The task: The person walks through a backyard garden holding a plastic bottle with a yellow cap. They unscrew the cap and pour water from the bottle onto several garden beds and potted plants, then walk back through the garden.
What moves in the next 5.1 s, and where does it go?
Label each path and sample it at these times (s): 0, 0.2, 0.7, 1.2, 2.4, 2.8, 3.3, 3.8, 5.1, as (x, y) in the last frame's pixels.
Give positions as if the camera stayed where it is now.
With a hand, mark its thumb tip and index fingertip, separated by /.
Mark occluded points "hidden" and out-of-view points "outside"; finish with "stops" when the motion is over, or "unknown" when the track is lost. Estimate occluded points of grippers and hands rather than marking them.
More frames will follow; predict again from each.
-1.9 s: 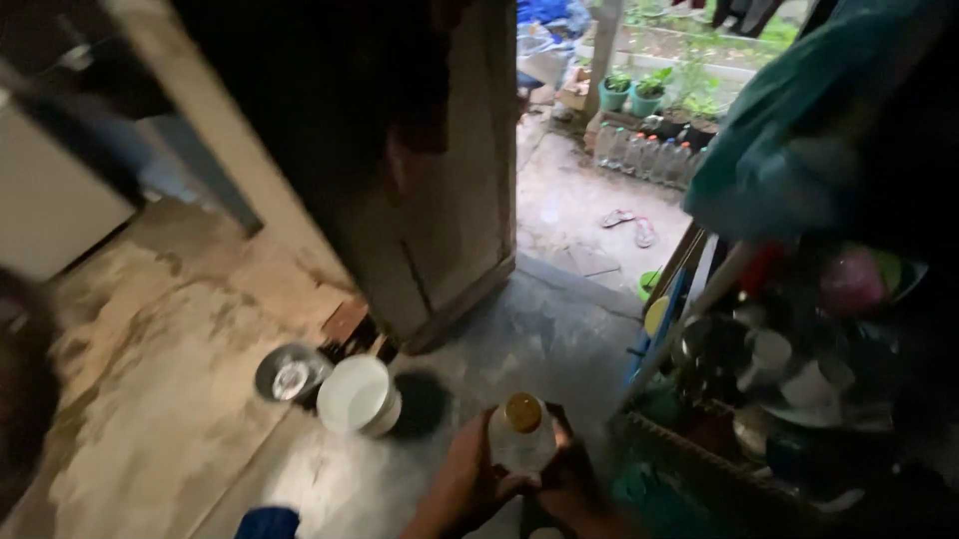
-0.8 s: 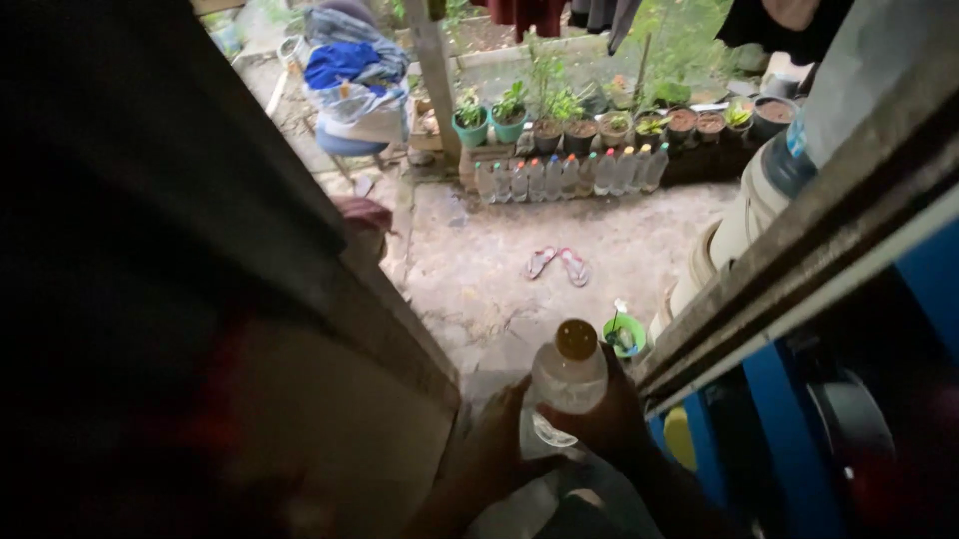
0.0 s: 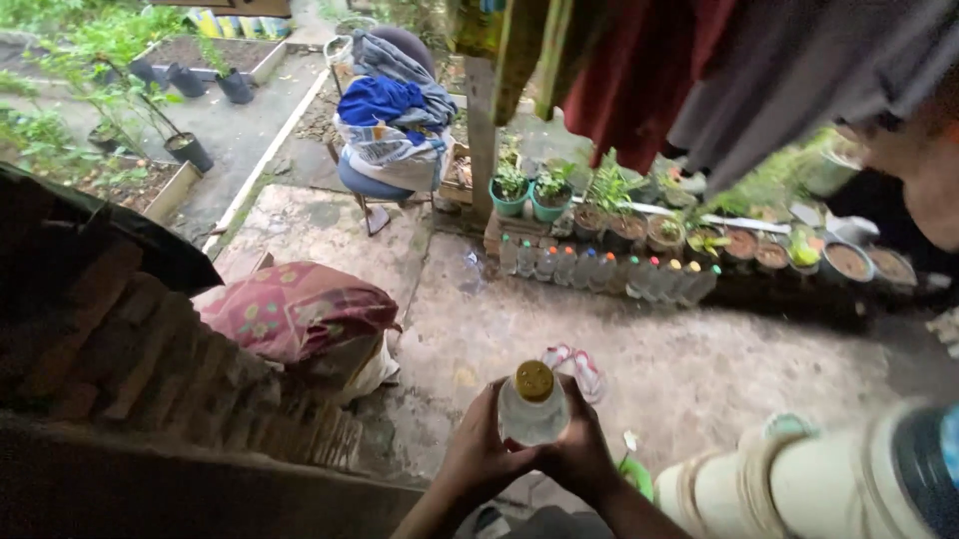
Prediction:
clear plastic bottle with yellow cap: (532, 409) (506, 361) (483, 265) (419, 198) (251, 94) (202, 85) (126, 47) (105, 40) outside
left hand: (538, 447)/(516, 383) (515, 387)/(491, 339) (498, 286)/(467, 258) (431, 210)/(408, 193) (258, 85)/(239, 88) (199, 66)/(180, 68) (140, 44)/(116, 45) (113, 36)/(94, 37) outside
right hand: (510, 444)/(533, 386) (490, 393)/(507, 335) (479, 292)/(478, 255) (420, 215)/(414, 191) (259, 110)/(243, 97) (215, 94)/(209, 97) (136, 54)/(119, 47) (113, 47)/(100, 41) outside

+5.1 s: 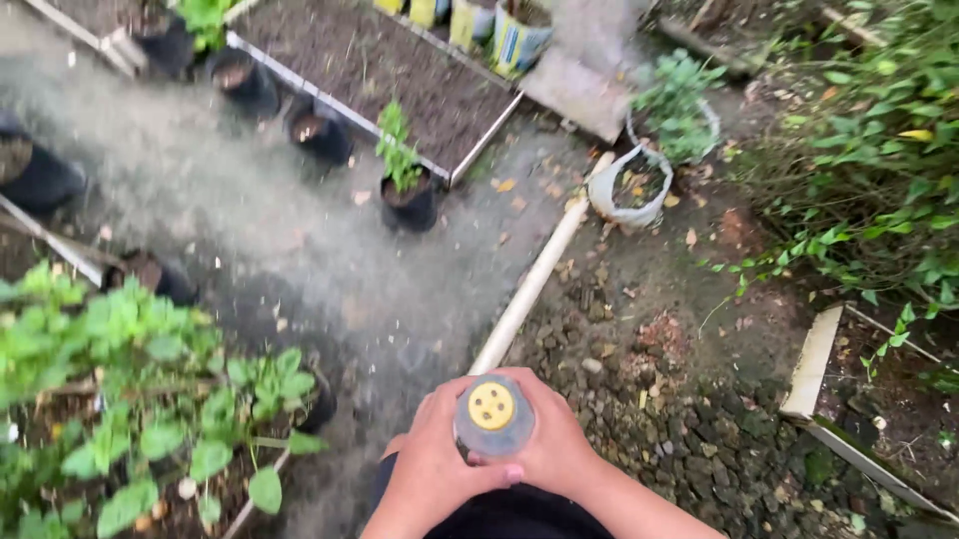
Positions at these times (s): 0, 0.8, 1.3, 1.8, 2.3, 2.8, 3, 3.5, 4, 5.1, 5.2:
clear plastic bottle with yellow cap: (493, 421) (527, 56) outside outside outside outside outside outside outside outside outside
left hand: (516, 480)/(481, 389) (523, 89)/(528, 33) (584, 2)/outside outside outside outside outside outside outside outside outside
right hand: (478, 460)/(488, 387) (498, 79)/(538, 35) outside outside outside outside outside outside outside outside outside

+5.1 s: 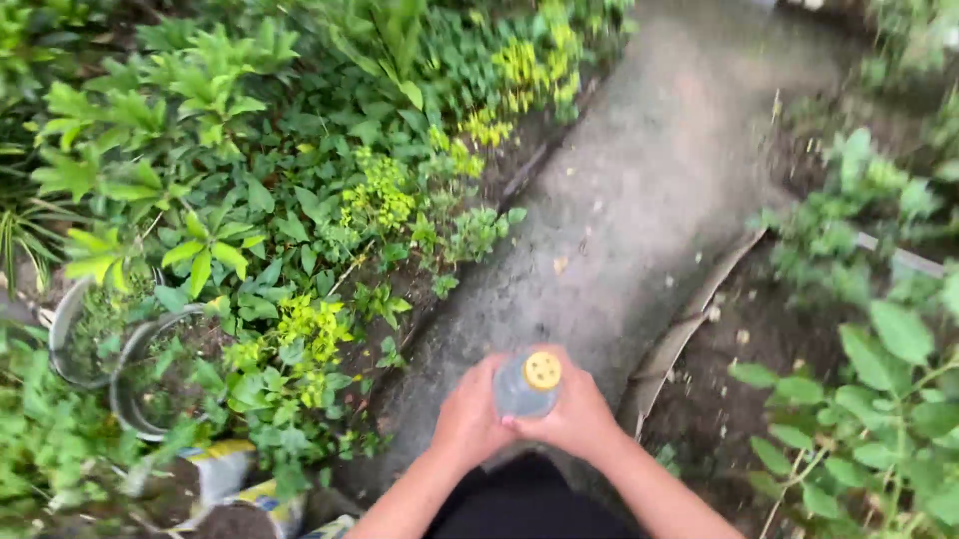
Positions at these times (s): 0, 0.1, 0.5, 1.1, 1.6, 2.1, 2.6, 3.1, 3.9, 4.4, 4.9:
clear plastic bottle with yellow cap: (526, 386) (523, 366) (591, 275) (776, 180) (911, 123) outside outside outside outside outside outside
left hand: (521, 422)/(510, 370) (516, 394)/(509, 339) (570, 293)/(583, 253) (754, 193)/(777, 165) (910, 110)/(942, 107) outside outside outside outside outside outside
right hand: (513, 429)/(527, 362) (509, 394)/(528, 331) (573, 290)/(601, 250) (755, 176)/(797, 165) (865, 120)/(922, 158) outside outside outside outside outside outside

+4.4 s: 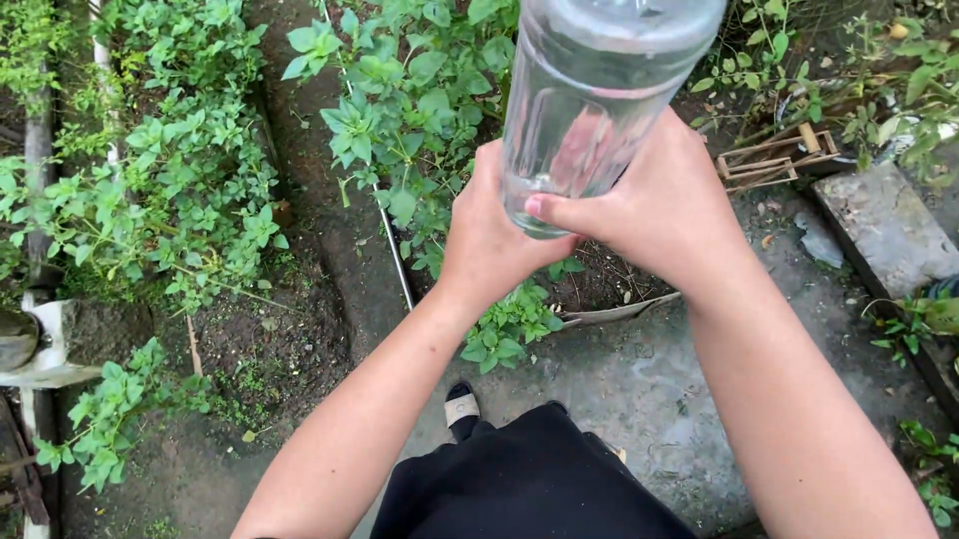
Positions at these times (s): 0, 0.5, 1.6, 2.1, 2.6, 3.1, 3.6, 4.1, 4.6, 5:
clear plastic bottle with yellow cap: (587, 120) (590, 83) (531, 92) (603, 137) (566, 179) (525, 226) (546, 235) (601, 180) (654, 134) (635, 100)
left hand: (574, 236)/(522, 145) (574, 197)/(519, 102) (523, 199)/(475, 111) (568, 250)/(535, 161) (557, 294)/(504, 207) (539, 331)/(473, 262) (566, 341)/(497, 272) (606, 283)/(535, 197) (645, 241)/(585, 153) (623, 221)/(575, 139)
right hand: (546, 214)/(571, 109) (542, 179)/(549, 88) (482, 177)/(502, 91) (535, 220)/(560, 140) (527, 279)/(539, 183) (512, 332)/(503, 238) (544, 336)/(538, 238) (590, 275)/(591, 167) (643, 224)/(659, 126) (614, 190)/(627, 107)

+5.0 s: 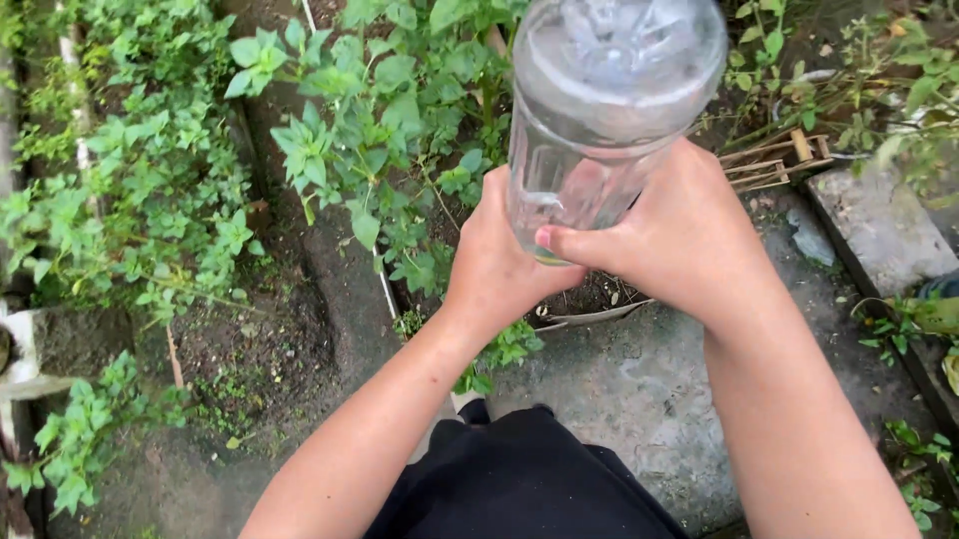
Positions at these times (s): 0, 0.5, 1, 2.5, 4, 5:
clear plastic bottle with yellow cap: (589, 142) (673, 16) (698, 7) (635, 4) (668, 59) (389, 88)
left hand: (580, 268)/(530, 176) (625, 160)/(586, 46) (677, 132)/(632, 38) (624, 105)/(593, 24) (652, 164)/(617, 74) (415, 179)/(350, 104)
right hand: (562, 247)/(578, 154) (606, 122)/(632, 56) (638, 85)/(691, 6) (600, 83)/(641, 1) (641, 140)/(670, 53) (387, 176)/(393, 84)

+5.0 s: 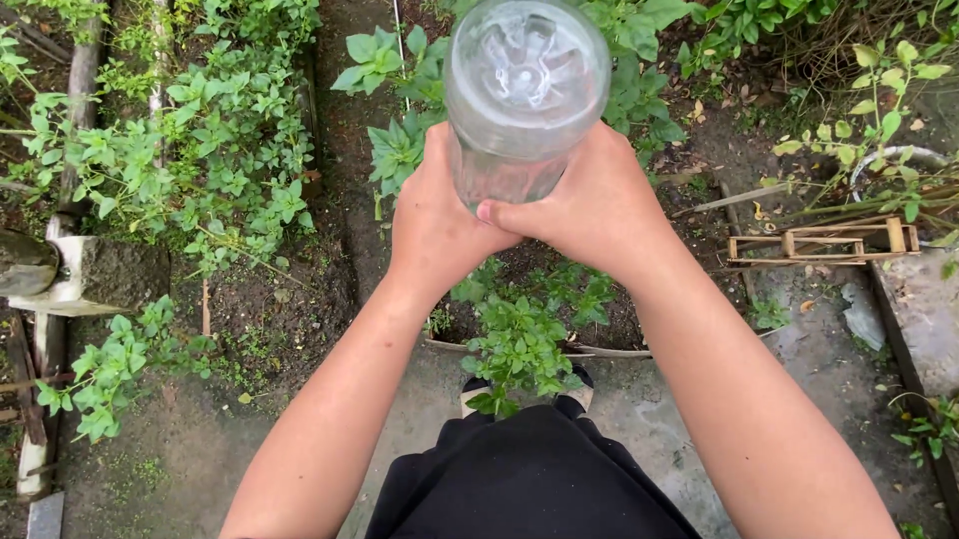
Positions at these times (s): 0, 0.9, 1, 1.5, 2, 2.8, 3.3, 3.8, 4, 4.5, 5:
clear plastic bottle with yellow cap: (517, 127) (525, 171) (535, 173) (507, 153) (510, 187) (465, 86) outside outside outside outside outside
left hand: (518, 219)/(470, 134) (515, 257)/(466, 162) (528, 265)/(478, 171) (502, 244)/(459, 139) (489, 275)/(480, 163) (461, 186)/(422, 26) (377, 85)/outside (326, 95)/outside (332, 80)/outside (425, 32)/outside (430, 42)/outside
right hand: (498, 218)/(523, 125) (492, 263)/(508, 175) (506, 269)/(523, 180) (464, 242)/(500, 145) (448, 258)/(506, 174) (414, 166)/(483, 35) (303, 45)/outside (267, 48)/outside (275, 38)/outside outside outside

